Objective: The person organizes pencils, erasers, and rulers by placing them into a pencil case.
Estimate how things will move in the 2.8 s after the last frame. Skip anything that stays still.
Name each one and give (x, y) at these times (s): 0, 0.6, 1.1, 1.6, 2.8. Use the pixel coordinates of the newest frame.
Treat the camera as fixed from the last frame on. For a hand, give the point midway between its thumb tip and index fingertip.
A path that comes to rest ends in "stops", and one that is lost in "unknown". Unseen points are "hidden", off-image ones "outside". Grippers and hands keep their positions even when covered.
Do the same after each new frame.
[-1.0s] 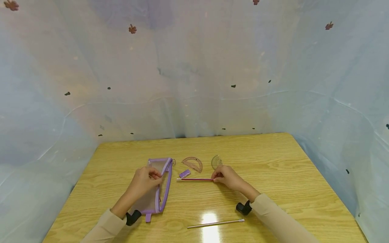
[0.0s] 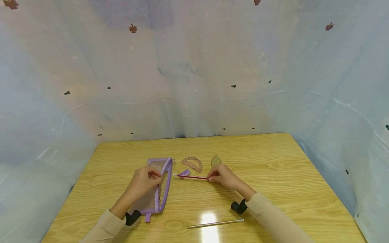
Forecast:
red pencil: (193, 177) (190, 176) (187, 175) (183, 173) (174, 171)
right hand: (205, 180) (203, 179) (200, 179) (196, 178) (185, 176)

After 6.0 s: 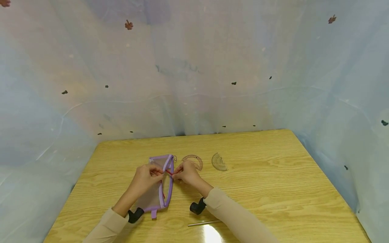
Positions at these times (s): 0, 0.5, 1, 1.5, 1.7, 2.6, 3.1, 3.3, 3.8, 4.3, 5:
red pencil: (168, 172) (167, 174) (166, 176) (165, 177) (164, 178) (163, 183) (163, 184) hidden hidden hidden hidden
right hand: (170, 177) (168, 179) (166, 182) (164, 183) (164, 184) (160, 187) (161, 186) (162, 186) (164, 185) (169, 184) (179, 184)

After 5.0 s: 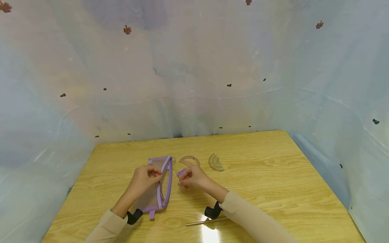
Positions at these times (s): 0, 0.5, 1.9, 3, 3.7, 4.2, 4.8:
right hand: (176, 183) (184, 185) (207, 190) (224, 200) (230, 213) (231, 217) (231, 219)

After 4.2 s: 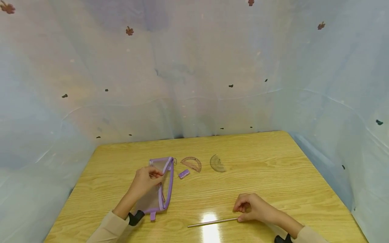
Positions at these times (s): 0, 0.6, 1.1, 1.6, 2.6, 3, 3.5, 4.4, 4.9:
gold pencil: (215, 222) (215, 222) (215, 222) (215, 223) (215, 221) (215, 219) (216, 216) (214, 208) (211, 205)
right hand: (233, 218) (233, 220) (233, 220) (233, 220) (234, 219) (234, 218) (235, 216) (233, 211) (230, 210)

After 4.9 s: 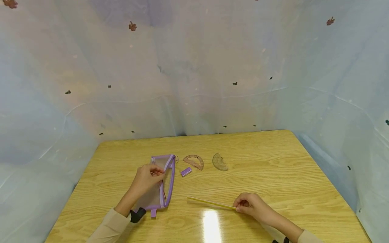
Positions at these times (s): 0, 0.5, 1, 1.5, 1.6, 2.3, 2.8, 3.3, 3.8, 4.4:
gold pencil: (213, 204) (210, 198) (206, 191) (202, 187) (200, 186) (191, 180) (187, 178) (184, 176) (180, 175) (177, 172)
right hand: (232, 209) (228, 206) (223, 201) (218, 197) (217, 196) (208, 190) (204, 188) (198, 186) (192, 184) (188, 181)

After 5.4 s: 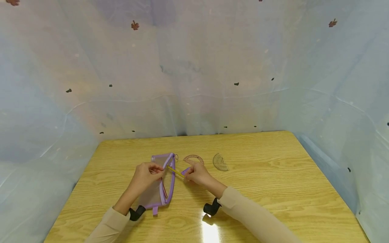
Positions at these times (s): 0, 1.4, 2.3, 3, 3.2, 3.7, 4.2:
gold pencil: (174, 171) (170, 175) (166, 180) (164, 186) stops
right hand: (182, 179) (173, 180) (166, 183) (163, 185) (163, 186) (164, 185) (169, 180)

